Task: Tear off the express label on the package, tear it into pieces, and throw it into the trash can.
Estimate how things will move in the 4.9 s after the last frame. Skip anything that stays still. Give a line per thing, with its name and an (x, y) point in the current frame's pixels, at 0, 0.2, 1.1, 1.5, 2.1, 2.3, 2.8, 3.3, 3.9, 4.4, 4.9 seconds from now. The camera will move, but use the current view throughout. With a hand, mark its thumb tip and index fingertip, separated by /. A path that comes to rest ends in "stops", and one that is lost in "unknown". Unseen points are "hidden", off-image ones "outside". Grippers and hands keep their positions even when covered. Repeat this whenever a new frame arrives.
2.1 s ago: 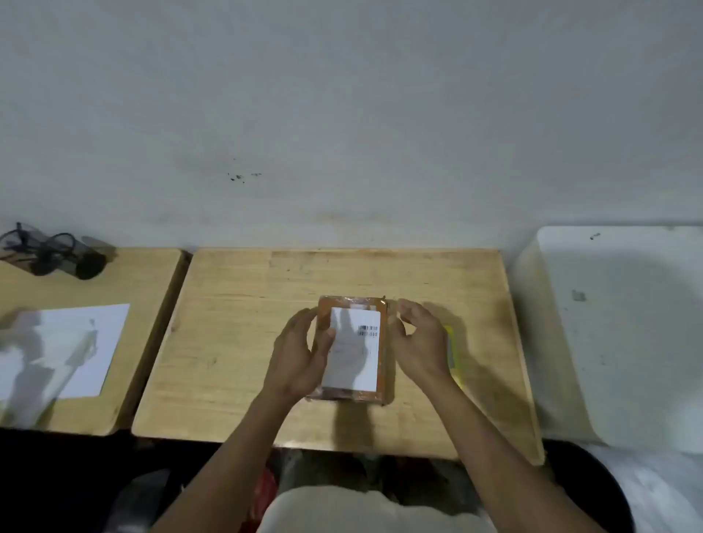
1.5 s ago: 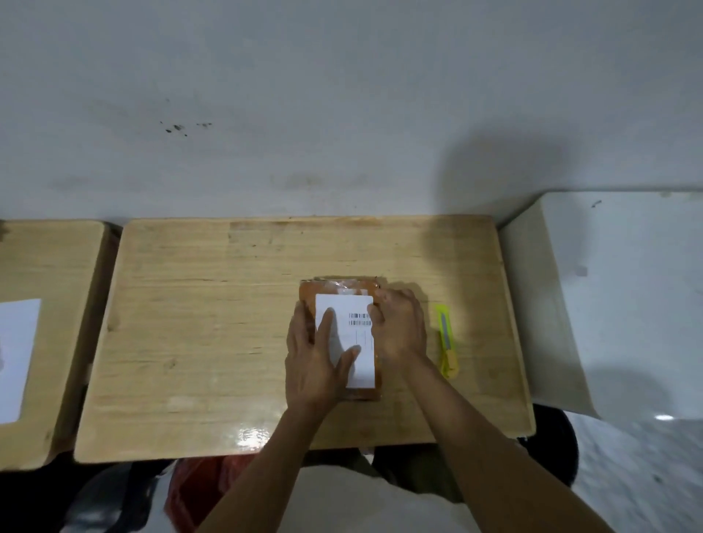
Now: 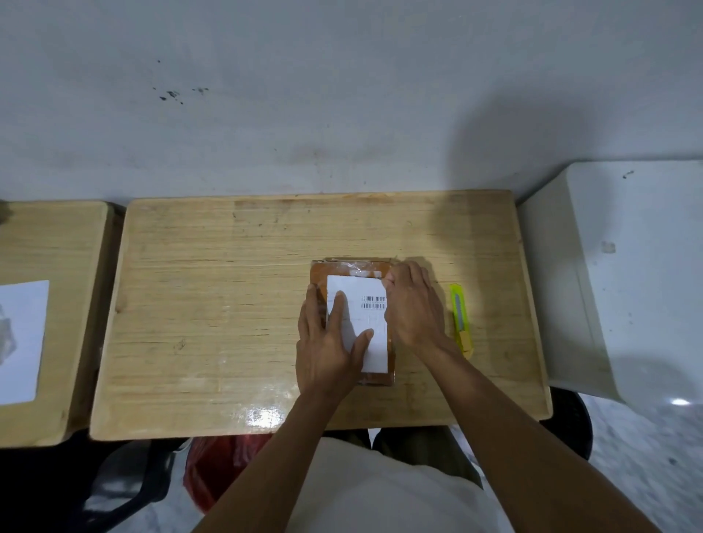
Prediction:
white shipping label: (358, 323) (358, 323) (360, 325) (360, 324) (361, 327) (362, 325) (362, 327) (363, 329) (367, 336) stops
left hand: (369, 328)/(337, 291) (370, 328)/(336, 289) (371, 331)/(339, 293) (371, 330)/(339, 292) (372, 331)/(340, 293) (372, 329)/(338, 292) (372, 329)/(339, 292) (373, 331)/(340, 292) (377, 335)/(330, 294) (384, 362)/(323, 306) (388, 385)/(326, 313)
right hand: (395, 293)/(391, 285) (394, 287)/(391, 290) (390, 291)/(384, 286) (385, 292)/(387, 281) (380, 303)/(392, 293) (384, 292)/(382, 288) (371, 304)/(375, 299) (367, 309)/(367, 311) (368, 314)/(368, 321) (371, 307)/(375, 321) (372, 315)/(379, 324)

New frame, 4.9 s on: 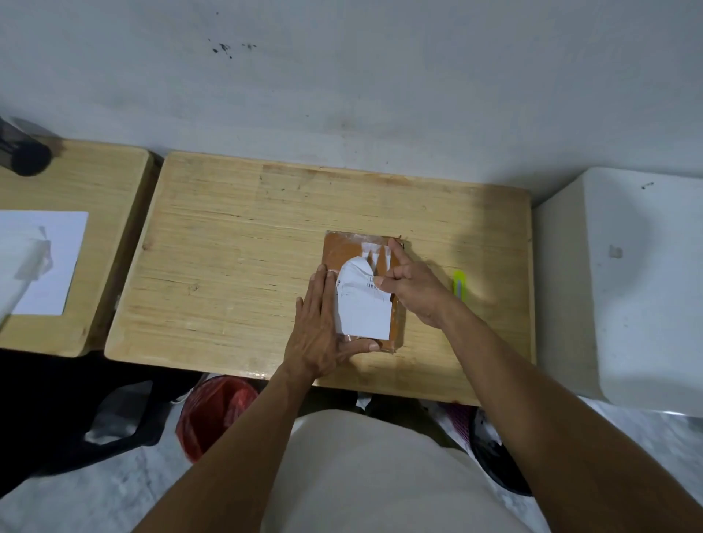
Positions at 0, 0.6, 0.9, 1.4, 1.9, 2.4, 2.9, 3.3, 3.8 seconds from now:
white shipping label: (364, 300) (365, 307) (367, 315) (373, 308) (395, 270) (413, 282) (444, 321) (461, 315) (450, 322)
left hand: (378, 344)/(331, 272) (380, 347)/(333, 275) (381, 353)/(336, 278) (379, 352)/(335, 279) (374, 337)/(329, 261) (392, 270)/(379, 239) (423, 305)/(432, 291) (446, 304)/(446, 283) (437, 289)/(426, 297)
right hand: (374, 280)/(379, 290) (380, 298)/(380, 257) (381, 304)/(381, 308) (408, 295)/(397, 294) (434, 249)/(425, 249) (451, 258)/(443, 269) (488, 295)/(478, 290) (490, 320)/(487, 295) (469, 303)/(468, 300)

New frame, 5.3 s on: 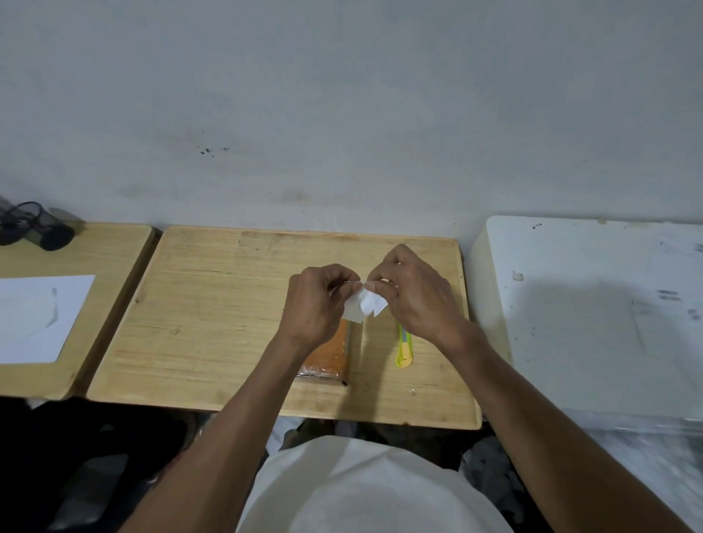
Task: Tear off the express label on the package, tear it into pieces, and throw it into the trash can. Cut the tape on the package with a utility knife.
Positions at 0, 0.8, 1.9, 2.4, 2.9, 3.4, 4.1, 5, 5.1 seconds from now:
white shipping label: (365, 303) (361, 292) (578, 531) (562, 511) (540, 506) (540, 506) hidden hidden hidden
left hand: (352, 281)/(356, 286) (346, 262)/(347, 260) (594, 474)/(594, 480) (610, 484)/(604, 483) (612, 481)/(612, 472) (657, 508)/(640, 476) (373, 459)/(368, 432) (305, 334)/(287, 316) (319, 327)/(296, 305)
right hand: (369, 278)/(368, 284) (502, 321)/(492, 326) outside outside outside outside (471, 493)/(480, 484) (379, 323)/(389, 315) (388, 318)/(395, 311)

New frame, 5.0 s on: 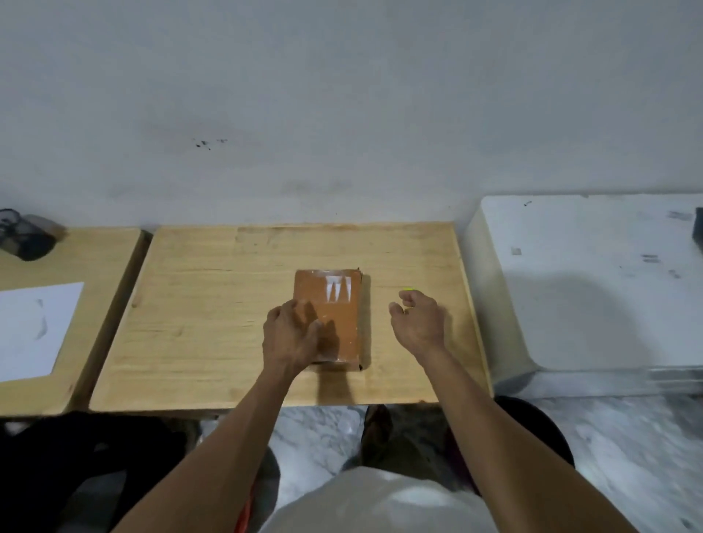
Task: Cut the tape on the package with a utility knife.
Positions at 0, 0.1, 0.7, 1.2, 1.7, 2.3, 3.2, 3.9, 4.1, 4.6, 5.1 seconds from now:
yellow-green utility knife: (415, 323) (415, 323) (410, 311) (403, 302) (370, 256) (355, 260) (330, 261) (326, 263) (323, 263) (333, 263) (346, 262)
left hand: (321, 320)/(300, 305) (332, 313)/(306, 294) (356, 305)/(310, 285) (355, 304)/(307, 284) (354, 304)/(305, 284) (354, 306)/(305, 286) (360, 310)/(304, 283) stops
right hand: (393, 303)/(400, 296) (399, 300)/(404, 292) (408, 310)/(417, 301) (401, 304)/(403, 304) (373, 263)/(365, 255) (358, 264)/(352, 260) (339, 255)/(325, 249) (331, 260)/(318, 258) (329, 260)/(316, 258) (339, 259)/(327, 254) (350, 259)/(342, 256)

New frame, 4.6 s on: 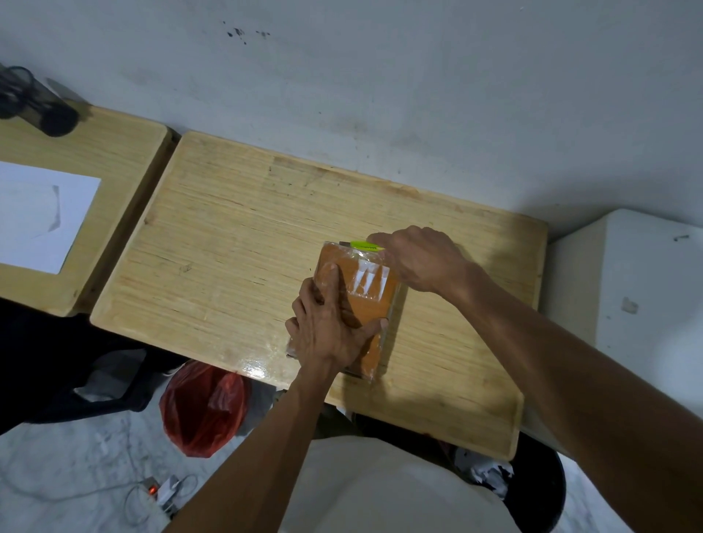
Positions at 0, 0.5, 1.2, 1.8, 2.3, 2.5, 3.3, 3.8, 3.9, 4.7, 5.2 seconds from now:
brown cardboard package: (346, 310) (346, 310) (346, 310) (346, 310) (345, 311) (346, 311) (359, 311) stops
yellow-green utility knife: (373, 248) (389, 253) (443, 270) (432, 302) (398, 348) (385, 355) (411, 272) (425, 277) (447, 288) (434, 322) (429, 326)
left hand: (387, 319)/(331, 265) (387, 321)/(331, 266) (385, 321)/(329, 266) (372, 317)/(334, 267) (365, 291)/(364, 230) (363, 296)/(381, 247) (343, 317)/(324, 266) (343, 316)/(324, 273) (356, 315)/(331, 273) (396, 320)/(379, 267) (396, 319)/(380, 268)
right hand: (382, 247)/(369, 234) (395, 253)/(387, 243) (454, 275)/(440, 258) (430, 308)/(426, 307) (389, 359)/(383, 360) (374, 362)/(365, 366) (415, 284)/(411, 287) (427, 292)/(421, 300) (444, 301)/(438, 308) (434, 333)/(447, 307) (422, 343)/(441, 313)

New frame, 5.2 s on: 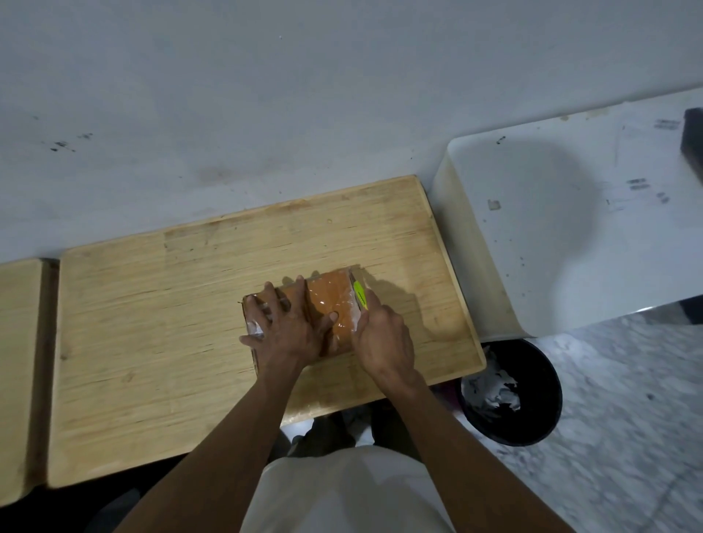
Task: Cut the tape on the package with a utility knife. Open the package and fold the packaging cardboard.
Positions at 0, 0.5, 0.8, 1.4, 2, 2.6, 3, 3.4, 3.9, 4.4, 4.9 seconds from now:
brown cardboard package: (305, 318) (305, 318) (305, 318) (305, 318) (305, 318) (305, 318) (305, 318) (308, 324) (305, 324) (301, 312) (303, 296)
yellow-green utility knife: (362, 300) (366, 323) (372, 334) (399, 367) (409, 316) (404, 293) (403, 292) (410, 292) stops
left hand: (335, 310)/(301, 277) (337, 312)/(300, 277) (337, 312)/(300, 276) (334, 314)/(300, 279) (330, 314)/(299, 277) (329, 315)/(298, 277) (329, 315)/(298, 277) (306, 327)/(267, 296) (256, 335)/(242, 318) (218, 275)/(216, 267) (288, 283)/(265, 261)
right hand: (363, 316)/(365, 285) (368, 344)/(373, 310) (379, 361)/(382, 322) (401, 384)/(401, 362) (414, 329)/(402, 322) (411, 299)/(409, 300) (409, 296)/(415, 305) (357, 310)/(359, 300) (351, 310)/(353, 301) (355, 233)/(337, 249) (333, 215)/(326, 229)

